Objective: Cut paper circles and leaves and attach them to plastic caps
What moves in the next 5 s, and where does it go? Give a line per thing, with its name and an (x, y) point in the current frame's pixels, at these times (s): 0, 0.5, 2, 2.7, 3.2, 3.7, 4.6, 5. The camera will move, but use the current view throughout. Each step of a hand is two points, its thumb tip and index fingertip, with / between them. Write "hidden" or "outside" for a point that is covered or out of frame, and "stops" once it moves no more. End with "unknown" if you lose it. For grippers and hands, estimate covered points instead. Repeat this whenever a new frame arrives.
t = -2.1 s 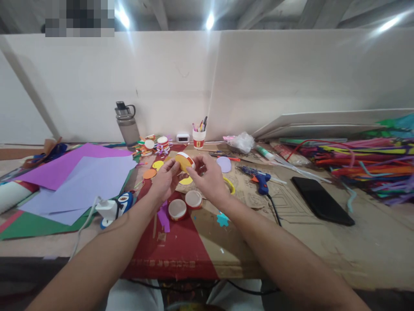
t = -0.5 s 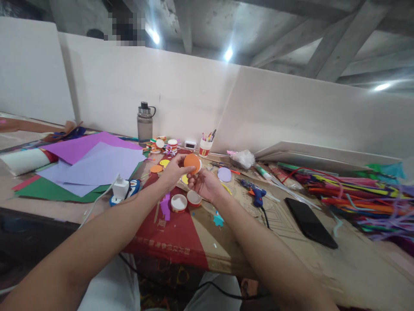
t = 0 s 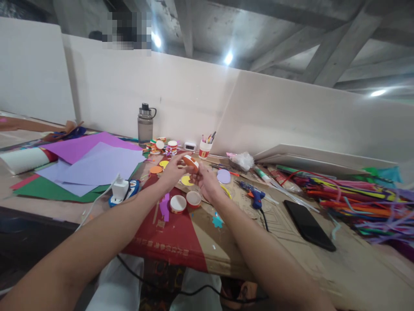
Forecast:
yellow paper circle: hidden (194, 165) (193, 168) (184, 163) (187, 165) (192, 166) (191, 171) (190, 176)
lavender paper circle: (224, 175) (224, 175) (224, 175) (224, 175) (206, 167) (202, 168) (195, 179) (196, 181)
left hand: (194, 168)/(192, 155) (199, 176)/(196, 153) (191, 160)/(190, 159) (182, 158)/(180, 157) (187, 162)/(182, 159) (191, 164)/(185, 161) (189, 171)/(188, 165) (191, 162)/(193, 165)
right hand: (198, 160)/(194, 166) (193, 166)/(200, 165) (197, 164)/(198, 164) (186, 186)/(190, 184) (212, 165)/(208, 166) (204, 162)/(202, 165) (194, 171)/(193, 164) (195, 171)/(195, 170)

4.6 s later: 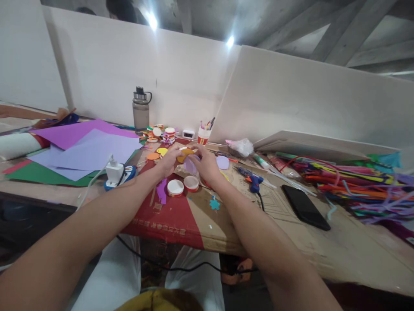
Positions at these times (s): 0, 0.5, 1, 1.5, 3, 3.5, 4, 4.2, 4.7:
cap with orange paper top: (183, 152) (178, 149) (173, 147) hidden (174, 157) (169, 164) hidden hidden hidden
yellow paper circle: (186, 154) (185, 159) (183, 163) stops
lavender paper circle: (191, 164) (192, 166) (192, 166) (192, 166) (192, 162) (193, 159) stops
left hand: (185, 156)/(184, 150) (187, 147)/(189, 150) (171, 138)/(173, 146) unknown
right hand: (190, 156)/(189, 149) (191, 156)/(191, 154) (189, 160)/(190, 158) (185, 161)/(184, 161) (196, 158)/(195, 156) (198, 157)/(197, 155) (194, 155)/(196, 154) (193, 157)/(193, 146) (187, 165)/(189, 150)

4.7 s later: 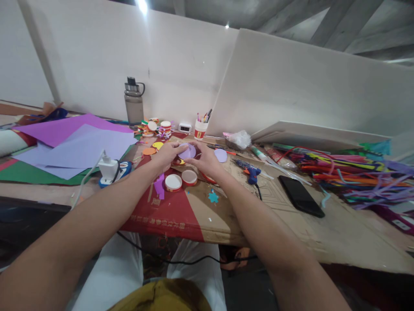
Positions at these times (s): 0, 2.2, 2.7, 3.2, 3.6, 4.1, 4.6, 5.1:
lavender paper circle: (187, 152) (192, 167) stops
stack of red and white paper cups: (201, 130) hidden (189, 126) (183, 143) (182, 143) (185, 145) (187, 148) (198, 170)
bunch of pens and craft knife: (205, 117) hidden (196, 108) (190, 121) (195, 125) (203, 125) (248, 108) (229, 130)
bunch of green paper scraps: hidden hidden hidden hidden hidden hidden (188, 137) (202, 178)
left hand: (191, 147)/(188, 150) (175, 136)/(177, 138) (181, 146)/(173, 136) (189, 152)/(182, 131) (190, 151)/(185, 129) (193, 154)/(188, 129) (190, 156)/(188, 136) (194, 163)/(206, 155)

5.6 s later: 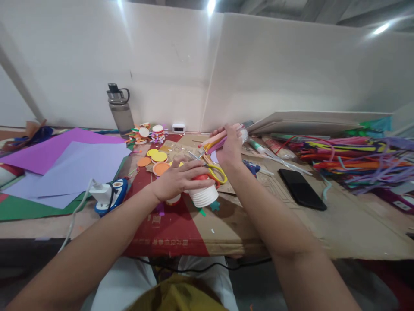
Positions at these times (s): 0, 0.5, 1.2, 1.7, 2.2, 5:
stack of red and white paper cups: (202, 191) (199, 182) (198, 182) (189, 157) (187, 159) hidden
bunch of pens and craft knife: (223, 137) (223, 138) (221, 139) (228, 135) (211, 140) hidden
left hand: (194, 179)/(213, 183) (190, 172)/(207, 173) (192, 172)/(206, 171) (185, 166)/(188, 147) (187, 171)/(189, 151) (163, 150)/(163, 146)
right hand: (225, 122)/(226, 130) (224, 123)/(226, 130) (220, 125)/(223, 133) (229, 121)/(230, 128) (206, 124)/(211, 131) unknown

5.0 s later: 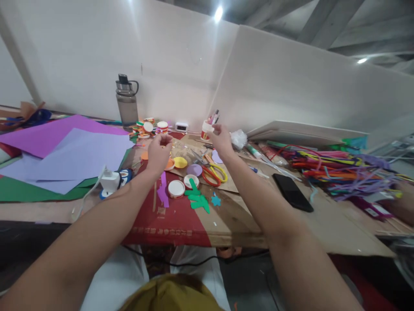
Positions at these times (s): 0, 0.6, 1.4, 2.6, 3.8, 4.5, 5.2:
green paper strip: (193, 184) (193, 184) (197, 172) (198, 161) (197, 157) (192, 158) (190, 155)
red-handled scissors: (208, 173) (208, 173) (208, 173) (208, 173) (208, 173) (208, 169) (211, 147)
left hand: (171, 144)/(171, 140) (187, 155)/(188, 155) (193, 152)/(192, 158) (200, 162)/(192, 167) (202, 160)/(198, 161) (195, 157)/(191, 157) (193, 149)/(188, 151)

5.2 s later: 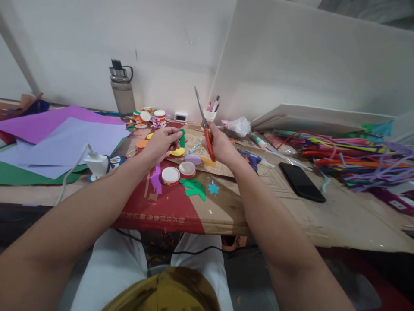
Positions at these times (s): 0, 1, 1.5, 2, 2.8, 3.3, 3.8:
green paper strip: (182, 138) (177, 131) (177, 133) (177, 132) (179, 133) (179, 133) (184, 137)
red-handled scissors: (206, 131) (195, 144) (196, 143) (195, 143) (196, 144) (197, 143) (207, 137)
left hand: (186, 133)/(181, 136) (180, 126)/(175, 127) (181, 128)/(175, 128) (181, 128)/(175, 129) (182, 128)/(178, 129) (182, 127)/(178, 130) (185, 133)/(180, 133)
right hand: (202, 139)/(199, 124) (184, 146)/(184, 139) (186, 146)/(185, 142) (186, 144)/(186, 145) (186, 143)/(185, 142) (188, 142)/(188, 142) (194, 132)/(196, 136)

